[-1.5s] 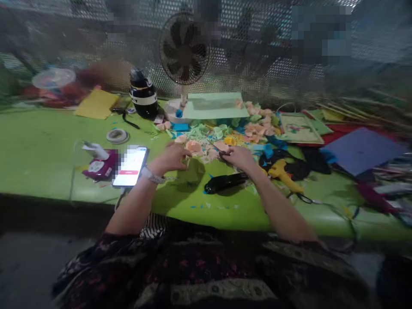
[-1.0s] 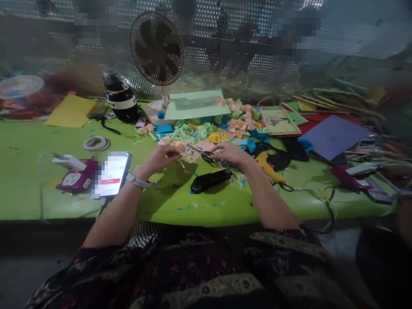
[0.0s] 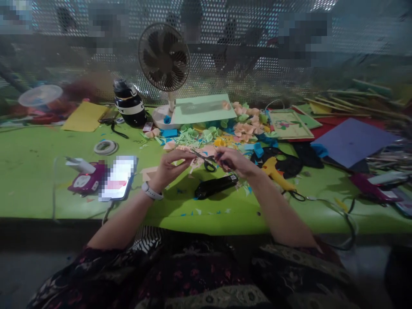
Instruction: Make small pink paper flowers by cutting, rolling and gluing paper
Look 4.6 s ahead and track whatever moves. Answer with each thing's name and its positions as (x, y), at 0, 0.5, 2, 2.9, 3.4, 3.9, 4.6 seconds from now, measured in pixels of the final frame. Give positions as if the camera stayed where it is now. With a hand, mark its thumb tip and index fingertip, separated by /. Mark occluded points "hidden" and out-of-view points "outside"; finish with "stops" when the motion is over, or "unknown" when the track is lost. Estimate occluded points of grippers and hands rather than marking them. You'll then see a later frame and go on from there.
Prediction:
thin pink paper strip: (216, 159) (202, 166) (204, 159) (200, 162) (201, 162) (200, 162) (197, 160)
left hand: (193, 160)/(196, 158) (198, 166)/(203, 164) (201, 165)/(202, 168) (198, 161)/(200, 161) (200, 162)/(201, 163) (199, 160)/(199, 166) (195, 156)/(196, 161)
right hand: (219, 160)/(216, 157) (203, 166)/(204, 163) (210, 153)/(206, 151) (203, 160)/(205, 169) (202, 163)/(205, 172) (201, 164)/(203, 174) (201, 163)/(198, 166)

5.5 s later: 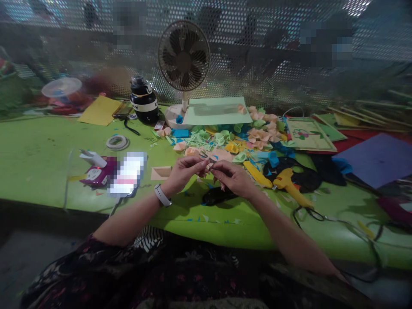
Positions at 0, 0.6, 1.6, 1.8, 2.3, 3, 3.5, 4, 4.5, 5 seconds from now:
thin pink paper strip: (209, 167) (208, 167) (209, 165) (210, 165) (204, 161) (211, 176) (217, 165) stops
left hand: (208, 163)/(207, 166) (209, 164)/(207, 164) (209, 164)/(205, 165) (210, 165)/(207, 165) (198, 151)/(194, 156) (210, 174)/(206, 176) (216, 173)/(216, 173) (213, 169)/(215, 169) (212, 170)/(214, 167) (211, 167)/(212, 167)
right hand: (210, 172)/(209, 172) (209, 173)/(207, 170) (210, 170)/(208, 171) (211, 170)/(209, 174) (211, 170)/(211, 176) (214, 181)/(214, 182) (219, 161)/(219, 163) (224, 157)/(226, 160) stops

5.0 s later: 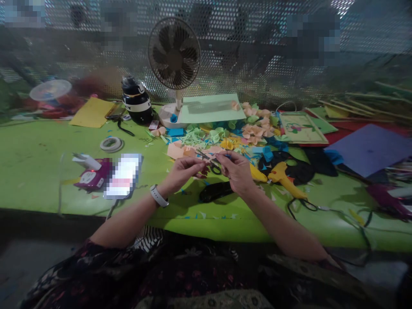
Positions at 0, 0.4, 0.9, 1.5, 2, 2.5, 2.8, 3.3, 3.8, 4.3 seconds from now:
thin pink paper strip: (210, 160) (206, 162) (207, 164) (207, 163) (208, 163) (203, 164) stops
left hand: (206, 164)/(207, 164) (203, 160)/(204, 158) (205, 163)/(205, 163) (206, 164)/(204, 165) (206, 165)/(204, 164) (203, 161)/(199, 163) (203, 160)/(200, 162) (201, 157)/(196, 164) (201, 157)/(198, 162) (201, 158)/(199, 159)
right hand: (216, 154)/(218, 157) (209, 160)/(210, 172) (209, 163)/(208, 171) (210, 166)/(210, 166) (209, 167)/(212, 168) (205, 167)/(203, 167) (205, 167)/(203, 167) (206, 166)/(203, 165) (205, 168)/(201, 167) (208, 163)/(202, 163)

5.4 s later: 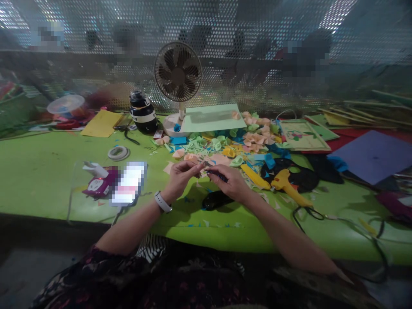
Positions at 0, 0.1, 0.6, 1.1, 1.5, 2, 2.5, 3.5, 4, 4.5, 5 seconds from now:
thin pink paper strip: (204, 171) (204, 171) (206, 172) (207, 169) (207, 170) (204, 170) (203, 169) (209, 170) (209, 170) (207, 169) (215, 164)
left hand: (203, 166)/(199, 172) (203, 166)/(200, 172) (204, 167)/(202, 169) (204, 167)/(203, 167) (204, 168)/(202, 167) (201, 164)/(200, 163) (195, 157)/(194, 157) (208, 175)/(210, 173) (208, 175)/(209, 174) (207, 173)/(207, 173) (177, 155)/(173, 146)
right hand: (208, 175)/(204, 171) (208, 175)/(204, 170) (208, 175)/(205, 175) (211, 172)/(206, 174) (211, 172)/(207, 172) (209, 173)/(208, 172) (213, 178)/(211, 178) (212, 173)/(207, 171) (212, 173)/(207, 171) (215, 171)/(209, 168) (217, 166)/(213, 166)

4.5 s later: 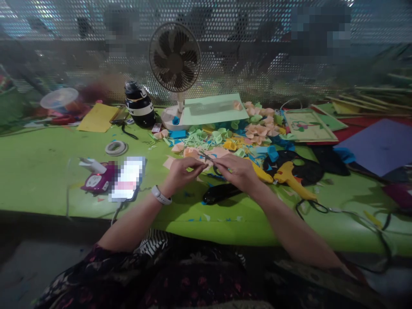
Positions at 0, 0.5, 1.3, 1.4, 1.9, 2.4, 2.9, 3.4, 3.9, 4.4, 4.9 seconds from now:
yellow hot glue gun: (289, 177) (289, 177) (289, 177) (289, 177) (289, 177) (289, 177) (289, 177) (289, 177) (291, 174) (293, 172) (267, 154)
thin pink paper strip: (207, 163) (216, 157) hidden hidden hidden hidden hidden hidden hidden hidden hidden
small pink paper flower: (191, 152) (191, 152) (191, 152) (191, 152) (191, 155) (198, 154) (204, 155) (201, 153) stops
left hand: (207, 167)/(207, 167) (176, 150)/(172, 140) (173, 147)/(172, 140) (176, 146)/(174, 142) (181, 153)/(182, 156) (195, 156)/(192, 155) (203, 159)/(198, 155) (200, 153)/(192, 154) stops
right hand: (216, 165)/(210, 162) (218, 160)/(213, 159) (200, 174)/(197, 176) (200, 175)/(197, 177) (202, 168)/(198, 168) (207, 156)/(206, 156) (210, 155)/(211, 157) (227, 155)/(226, 153) unknown

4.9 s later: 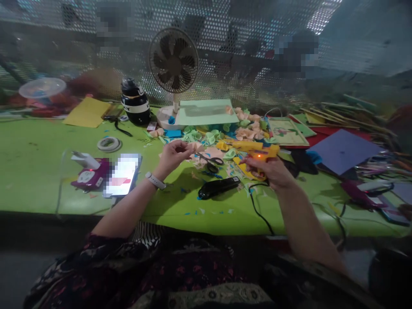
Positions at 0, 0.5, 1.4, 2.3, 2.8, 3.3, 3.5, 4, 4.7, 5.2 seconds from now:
yellow hot glue gun: (256, 152) (225, 151) (224, 154) (224, 155) (223, 156) (224, 156) (230, 153) (269, 159) (267, 166) (265, 171)
small pink paper flower: (196, 149) (196, 147) (197, 148) (197, 148) (197, 147) (197, 148) (198, 148) (195, 146) (192, 141) (186, 135)
left hand: (196, 150)/(190, 150) (196, 152)/(192, 153) (199, 153)/(195, 154) (199, 154)/(195, 154) (200, 153)/(194, 154) (198, 153)/(194, 154) (197, 152)/(193, 154) (196, 150)/(190, 151) (191, 145)/(188, 147) (184, 140)/(183, 142)
right hand: (243, 160)/(245, 160) (213, 161)/(211, 153) (213, 161)/(211, 154) (212, 161)/(211, 154) (212, 161)/(210, 158) (212, 162)/(210, 158) (217, 159)/(215, 153) (259, 166)/(269, 161) (241, 164)/(241, 165) (196, 173)/(196, 174)

